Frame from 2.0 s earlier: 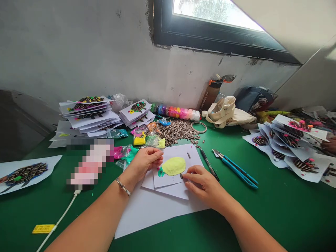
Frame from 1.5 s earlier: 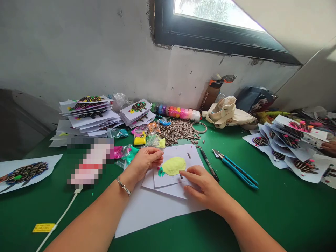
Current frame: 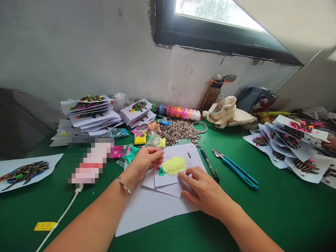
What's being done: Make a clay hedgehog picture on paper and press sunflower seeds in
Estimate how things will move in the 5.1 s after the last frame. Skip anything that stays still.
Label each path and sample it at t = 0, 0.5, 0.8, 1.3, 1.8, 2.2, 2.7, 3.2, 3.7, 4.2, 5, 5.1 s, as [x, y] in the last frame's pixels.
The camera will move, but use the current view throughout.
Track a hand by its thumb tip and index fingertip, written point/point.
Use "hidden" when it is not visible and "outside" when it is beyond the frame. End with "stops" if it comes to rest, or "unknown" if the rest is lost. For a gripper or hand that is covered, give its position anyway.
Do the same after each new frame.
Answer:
left hand: [166, 152]/[163, 154] [166, 152]/[163, 154] [166, 152]/[163, 154] [166, 152]/[163, 154] [166, 152]/[163, 154] [166, 152]/[163, 154] [166, 151]/[163, 154] [166, 151]/[163, 154] [171, 151]/[169, 161] [173, 150]/[172, 164] [175, 155]/[175, 165] [175, 155]/[176, 164]
right hand: [185, 191]/[178, 179] [185, 192]/[179, 179] [186, 193]/[180, 181] [188, 192]/[182, 182] [188, 191]/[182, 184] [187, 189]/[181, 179] [188, 187]/[181, 182] [187, 182]/[181, 175] [177, 166]/[171, 159] [172, 157]/[167, 158] [174, 161]/[169, 156] [174, 162]/[169, 156]

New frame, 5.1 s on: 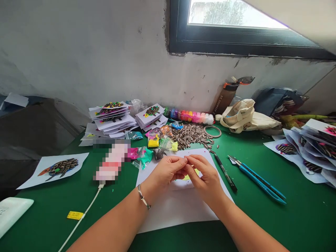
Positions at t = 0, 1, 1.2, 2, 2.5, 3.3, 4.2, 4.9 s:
left hand: [190, 158]/[190, 167] [183, 153]/[184, 158] [182, 152]/[182, 157] [176, 150]/[176, 155] [176, 150]/[176, 155] [177, 152]/[176, 158] stops
right hand: [188, 166]/[183, 159] [197, 157]/[194, 155] [197, 157]/[196, 161] [194, 160]/[192, 161] [194, 160]/[192, 163] [193, 162]/[190, 162] stops

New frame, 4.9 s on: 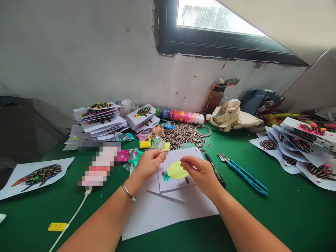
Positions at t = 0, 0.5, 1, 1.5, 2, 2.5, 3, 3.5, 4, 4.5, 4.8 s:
left hand: [167, 153]/[167, 160] [167, 154]/[167, 162] [165, 155]/[162, 165] [167, 156]/[165, 166] [166, 157]/[163, 167] [166, 157]/[163, 167] [166, 157]/[167, 165] [166, 157]/[169, 162] stops
right hand: [183, 163]/[180, 164] [184, 175]/[178, 177] [182, 179]/[178, 183] [181, 182]/[176, 185] [187, 188]/[178, 182] [186, 190]/[179, 184] [184, 192]/[178, 185] [182, 193]/[177, 183] [182, 193]/[178, 185] [182, 196]/[177, 187] [184, 197]/[177, 187]

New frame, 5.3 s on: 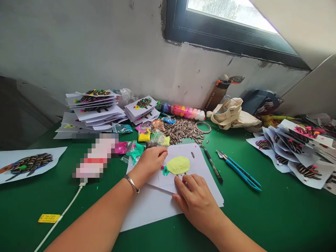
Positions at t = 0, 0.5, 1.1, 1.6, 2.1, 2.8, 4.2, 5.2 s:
left hand: [166, 152]/[169, 157] [166, 152]/[169, 158] [166, 153]/[169, 158] [166, 153]/[169, 156] [172, 163]/[172, 162] [171, 179]/[177, 166] stops
right hand: [176, 193]/[174, 180] [177, 193]/[175, 178] [179, 192]/[178, 177] [179, 192]/[176, 181] [180, 192]/[178, 182] [181, 192]/[178, 182] [179, 192]/[176, 178] [184, 184]/[180, 178]

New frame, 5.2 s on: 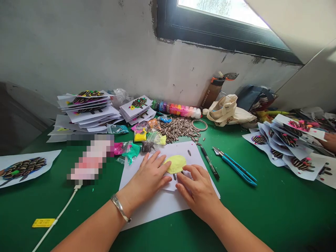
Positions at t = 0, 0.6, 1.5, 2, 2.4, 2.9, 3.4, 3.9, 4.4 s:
clear bag of dark clay: [148, 146] [148, 146] [148, 146] [148, 146] [147, 147] [147, 147] [145, 143] [152, 148] [153, 150]
left hand: [168, 177]/[172, 165] [165, 177]/[170, 164] [153, 157]/[156, 152] [143, 149]/[145, 145] [146, 153]/[147, 144] [142, 151]/[147, 144] [144, 148]/[145, 137] [153, 153]/[149, 138] [156, 154]/[152, 141]
right hand: [180, 183]/[177, 177] [186, 177]/[179, 175] [176, 157]/[177, 158] [177, 149]/[177, 153] [164, 144]/[161, 147] [164, 145]/[162, 141] [159, 145]/[160, 148] [161, 144]/[164, 150] [162, 151]/[162, 144]

